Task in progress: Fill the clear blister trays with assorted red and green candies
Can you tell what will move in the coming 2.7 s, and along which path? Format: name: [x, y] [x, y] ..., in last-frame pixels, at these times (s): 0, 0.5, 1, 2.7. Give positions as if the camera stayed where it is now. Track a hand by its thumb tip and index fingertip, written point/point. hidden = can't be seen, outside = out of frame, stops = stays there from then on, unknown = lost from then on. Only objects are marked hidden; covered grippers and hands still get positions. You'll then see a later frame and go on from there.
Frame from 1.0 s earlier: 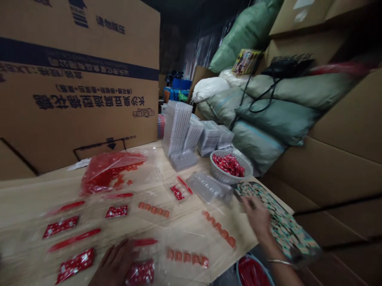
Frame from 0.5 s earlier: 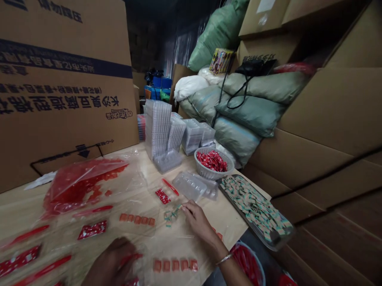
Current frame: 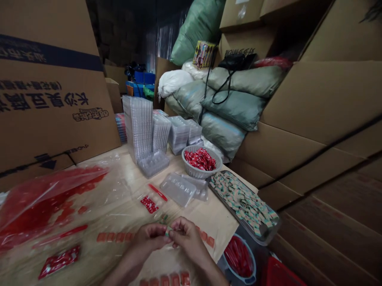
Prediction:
small stack of green candy packets: [168, 233] [151, 231] [156, 235] [142, 253]
left hand: [169, 236]/[171, 235] [154, 231]/[151, 231] [158, 237]/[158, 234] [143, 249]/[144, 249]
right hand: [165, 231]/[169, 232] [168, 214]/[163, 215] [165, 231]/[158, 234] [146, 257]/[143, 261]

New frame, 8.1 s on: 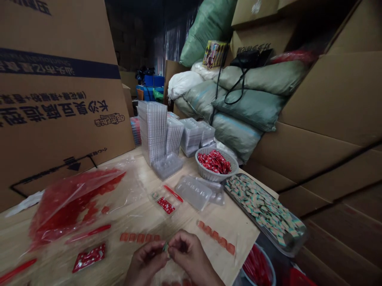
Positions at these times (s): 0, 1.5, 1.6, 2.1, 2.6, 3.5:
small stack of green candy packets: [166, 249] hidden [165, 267] outside outside [63, 277]
right hand: [164, 250]/[168, 250] [238, 191]/[239, 193] [231, 196]/[231, 199] outside outside [65, 274]/[60, 276]

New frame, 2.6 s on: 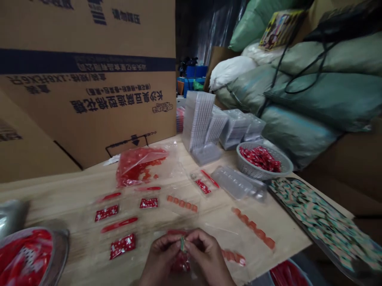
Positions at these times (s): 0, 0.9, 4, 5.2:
small stack of green candy packets: [183, 242] [132, 207] stops
handful of green candy packets: hidden hidden [242, 204] [156, 239]
left hand: [181, 242]/[183, 239] [105, 222]/[112, 217] [171, 278]/[171, 247] [144, 229]/[145, 234]
right hand: [183, 244]/[185, 247] [135, 205]/[132, 206] [240, 192]/[236, 187] [164, 233]/[159, 235]

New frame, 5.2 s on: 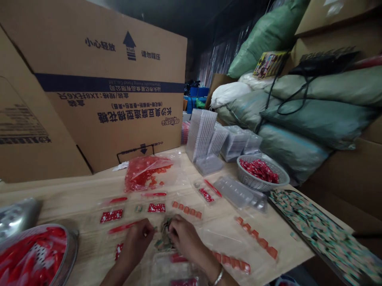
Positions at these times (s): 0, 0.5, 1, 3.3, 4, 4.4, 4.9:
small stack of green candy packets: [153, 230] [163, 232] [159, 233] hidden [152, 245] [177, 229] [180, 222]
left hand: [153, 228]/[154, 233] [162, 236]/[161, 231] [158, 230]/[157, 229] unknown
right hand: [171, 235]/[167, 235] [164, 238]/[162, 240] [165, 236]/[166, 236] [183, 224]/[178, 219] [185, 221]/[181, 221] [186, 231]/[181, 233] [184, 224]/[185, 230]

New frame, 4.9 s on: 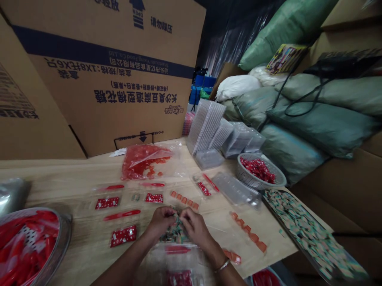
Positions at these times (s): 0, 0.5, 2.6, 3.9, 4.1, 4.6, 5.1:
small stack of green candy packets: [178, 214] [171, 218] [87, 203] stops
left hand: [179, 211]/[177, 216] [175, 220]/[173, 215] unknown
right hand: [181, 217]/[181, 222] [173, 215]/[174, 217] [173, 203]/[169, 206] [162, 215]/[157, 214] [159, 219]/[153, 219] [155, 226]/[153, 226] [151, 224]/[146, 225]

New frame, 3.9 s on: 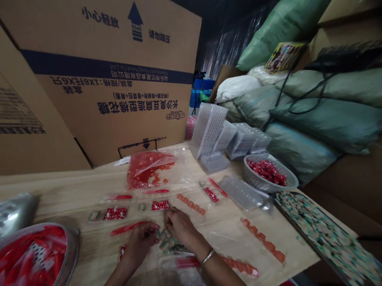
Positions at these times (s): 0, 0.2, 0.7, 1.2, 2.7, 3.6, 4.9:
small stack of green candy packets: [158, 234] [160, 232] [152, 234] [156, 238] [152, 239] [145, 252] outside
left hand: [160, 234]/[159, 231] [160, 233]/[158, 231] [155, 233]/[152, 229] [162, 238]/[160, 238] [155, 249]/[153, 242] [146, 254]/[144, 242] unknown
right hand: [170, 226]/[165, 225] [167, 230]/[161, 231] [164, 238]/[161, 239] [159, 237]/[155, 238] [160, 239]/[154, 240] [166, 244]/[163, 250] outside

